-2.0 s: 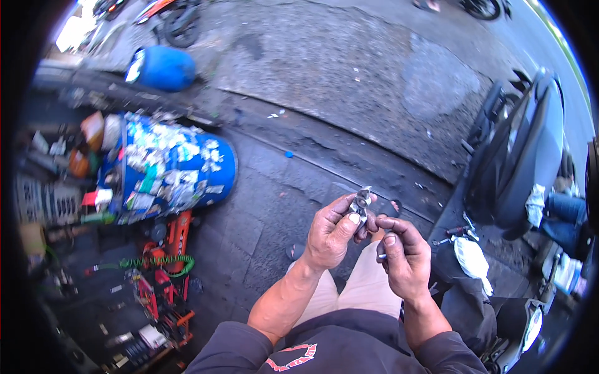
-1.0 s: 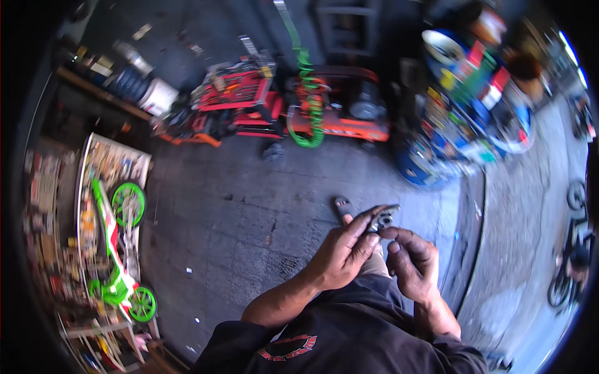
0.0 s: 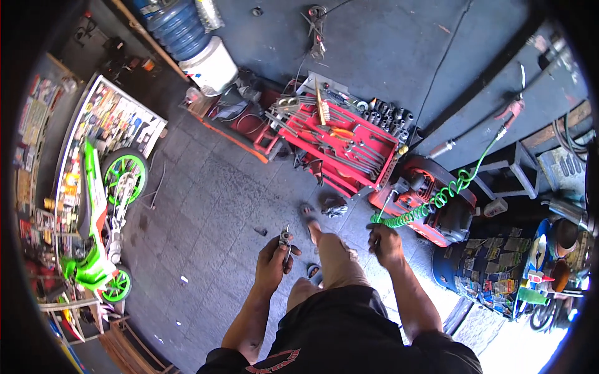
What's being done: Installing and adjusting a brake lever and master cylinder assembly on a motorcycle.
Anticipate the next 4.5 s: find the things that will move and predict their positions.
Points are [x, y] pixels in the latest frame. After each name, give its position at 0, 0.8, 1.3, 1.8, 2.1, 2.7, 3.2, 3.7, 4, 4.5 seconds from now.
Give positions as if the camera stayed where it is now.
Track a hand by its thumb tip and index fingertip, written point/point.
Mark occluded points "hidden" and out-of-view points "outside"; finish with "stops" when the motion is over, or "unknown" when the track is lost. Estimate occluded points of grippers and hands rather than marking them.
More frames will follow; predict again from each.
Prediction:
silver brake lever: [285, 241] [270, 129] [252, 123] [271, 245] [308, 326] [321, 373] [324, 293] [342, 253] [347, 255] [349, 262]
small white squeeze bottle: hidden hidden [307, 155] [270, 294] [292, 357] outside [325, 300] [344, 258] [348, 258] [350, 267]
orange bottle cap: hidden hidden [313, 148] [273, 319] outside outside [339, 309] [343, 273] stops
left hand: [284, 245]/[291, 239] [269, 130]/[274, 130] [242, 120]/[267, 128] [262, 248]/[272, 255] [292, 336]/[312, 332] outside [320, 297]/[331, 303] [340, 261]/[343, 259] [345, 260]/[349, 258] [344, 266]/[353, 262]
right hand: [376, 224]/[369, 226] [384, 108]/[391, 113] [323, 162]/[328, 160] [276, 318]/[285, 322] outside outside [325, 305]/[326, 307] [341, 274]/[339, 279] [334, 276]/[336, 279] [347, 268]/[350, 267]

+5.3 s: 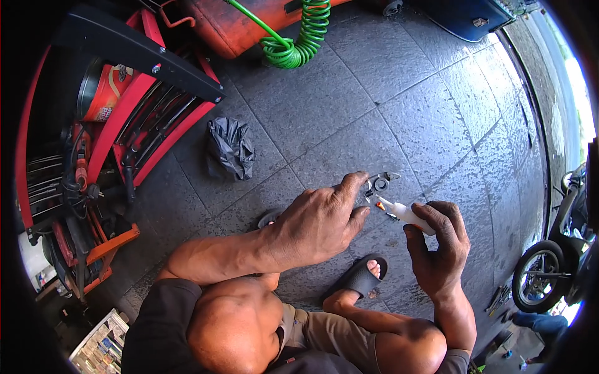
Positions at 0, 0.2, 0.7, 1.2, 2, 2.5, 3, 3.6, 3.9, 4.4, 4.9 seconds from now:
silver brake lever: [372, 187] [373, 189] [373, 192] [372, 195] [372, 194] [372, 198] [372, 201] [370, 203] [368, 206] [367, 205] [349, 190]
small white squeeze bottle: [410, 216] [408, 217] [402, 222] [399, 226] [406, 225] [409, 220] [408, 222] [414, 222] [418, 224] [431, 222] [376, 221]
left hand: [364, 211]/[360, 177] [363, 216]/[360, 178] [363, 218]/[361, 183] [362, 220]/[360, 187] [361, 218]/[361, 185] [362, 218]/[362, 187] [363, 220]/[364, 190] [364, 221]/[366, 191] [363, 216]/[367, 195] [357, 215]/[368, 194] [344, 201]/[351, 177]
right hand: [410, 229]/[419, 206] [413, 228]/[417, 207] [409, 232]/[412, 211] [404, 235]/[409, 214] [405, 236]/[415, 213] [412, 231]/[415, 211] [414, 233]/[415, 214] [411, 233]/[419, 213] [414, 235]/[423, 215] [422, 233]/[432, 215] [372, 227]/[374, 217]

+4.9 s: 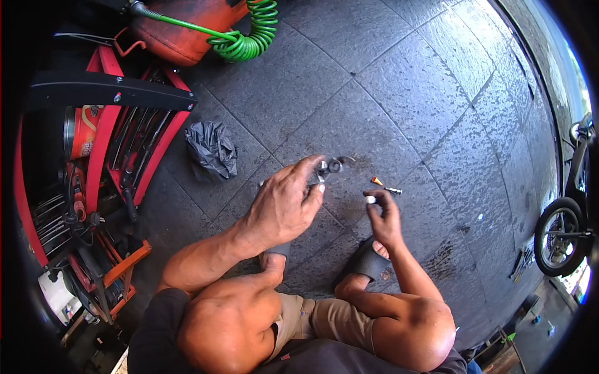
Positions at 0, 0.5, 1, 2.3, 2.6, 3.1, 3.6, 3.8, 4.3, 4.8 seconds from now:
silver brake lever: [322, 171] [318, 175] [331, 186] [357, 196] [357, 195] [348, 185] [350, 168] [345, 159] [99, 265] [144, 339]
silver pivot bolt: [393, 191] [393, 191] [393, 191] [393, 191] [393, 191] [387, 190] [396, 174] [389, 175] hidden hidden
small white squeeze bottle: [371, 199] [350, 202] [350, 202] [362, 201] [359, 200] [351, 190] [355, 171] [352, 163] hidden hidden
orange bottle cap: [376, 181] [376, 181] [373, 203] [367, 203] [364, 199] [360, 193] [367, 173] [344, 175] hidden hidden
left hand: [318, 185]/[322, 157] [321, 189]/[313, 169] [333, 201]/[323, 186] [363, 204]/[358, 196] [359, 202]/[353, 195] [358, 194]/[349, 187] [358, 177]/[349, 170] [357, 166]/[343, 162] [112, 292]/[87, 231] [148, 347]/[152, 345]
right hand: [370, 205]/[370, 194] [369, 199]/[375, 182] [374, 208]/[374, 201] [371, 206]/[377, 208] [368, 209]/[371, 209] [388, 196]/[393, 185] [382, 181]/[382, 169] [369, 166]/[371, 162] unknown

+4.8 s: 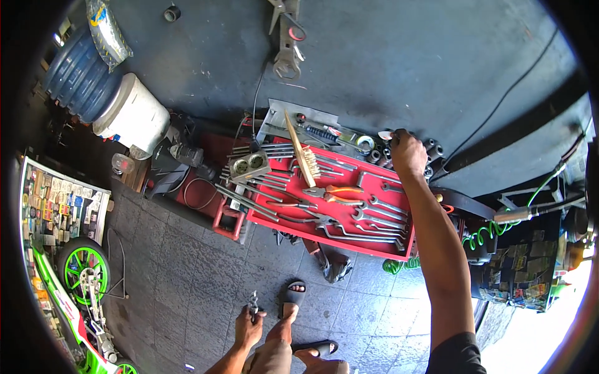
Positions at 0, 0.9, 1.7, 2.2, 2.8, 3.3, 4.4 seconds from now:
silver brake lever: [254, 307] [293, 299] hidden hidden hidden hidden hidden
left hand: [261, 315]/[257, 313] [294, 314]/[300, 313] unknown
right hand: [396, 135]/[399, 138] [404, 264]/[395, 264] unknown

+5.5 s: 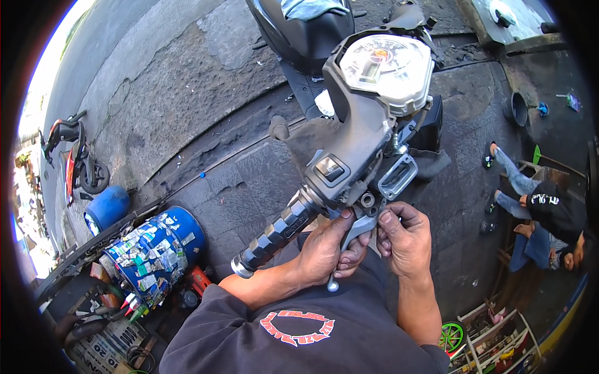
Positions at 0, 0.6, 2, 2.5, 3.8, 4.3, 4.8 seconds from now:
silver brake lever: [358, 227] [349, 230] [293, 236] [300, 241] [361, 222] [378, 238] hidden
left hand: [343, 204]/[364, 239] [338, 211]/[358, 240] [313, 243]/[283, 227] [324, 248]/[288, 231] [363, 221]/[359, 215] [368, 212]/[387, 198] [377, 215]/[399, 202]
right hand: [384, 211]/[377, 214] [370, 224]/[357, 216] [352, 252]/[344, 239] [356, 249]/[347, 236] [376, 215]/[370, 214] [362, 240]/[370, 229] [384, 246]/[379, 247]

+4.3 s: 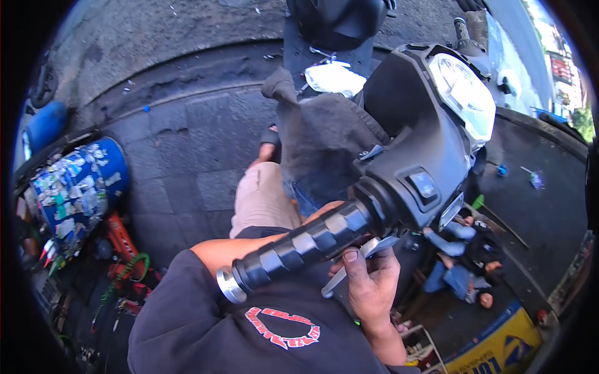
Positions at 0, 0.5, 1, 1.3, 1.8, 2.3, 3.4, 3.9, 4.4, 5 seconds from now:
silver brake lever: [365, 251] hidden hidden hidden [388, 272] [390, 271] [371, 260] [357, 243] stops
left hand: [362, 221]/[378, 209] [381, 230]/[400, 221] [377, 233]/[396, 223] [367, 222]/[384, 222] [371, 221]/[379, 224] [368, 234]/[370, 233] [367, 238]/[378, 228] [373, 229]/[378, 235] [365, 221]/[372, 227] [361, 224]/[373, 212]
right hand: [351, 250]/[355, 238] [374, 262]/[365, 260] [371, 261]/[365, 248] [364, 262]/[360, 253] [384, 284]/[369, 277] [386, 287]/[367, 281] [348, 257]/[351, 240] [332, 249]/[340, 237] [351, 249]/[328, 242] [353, 252]/[331, 245]

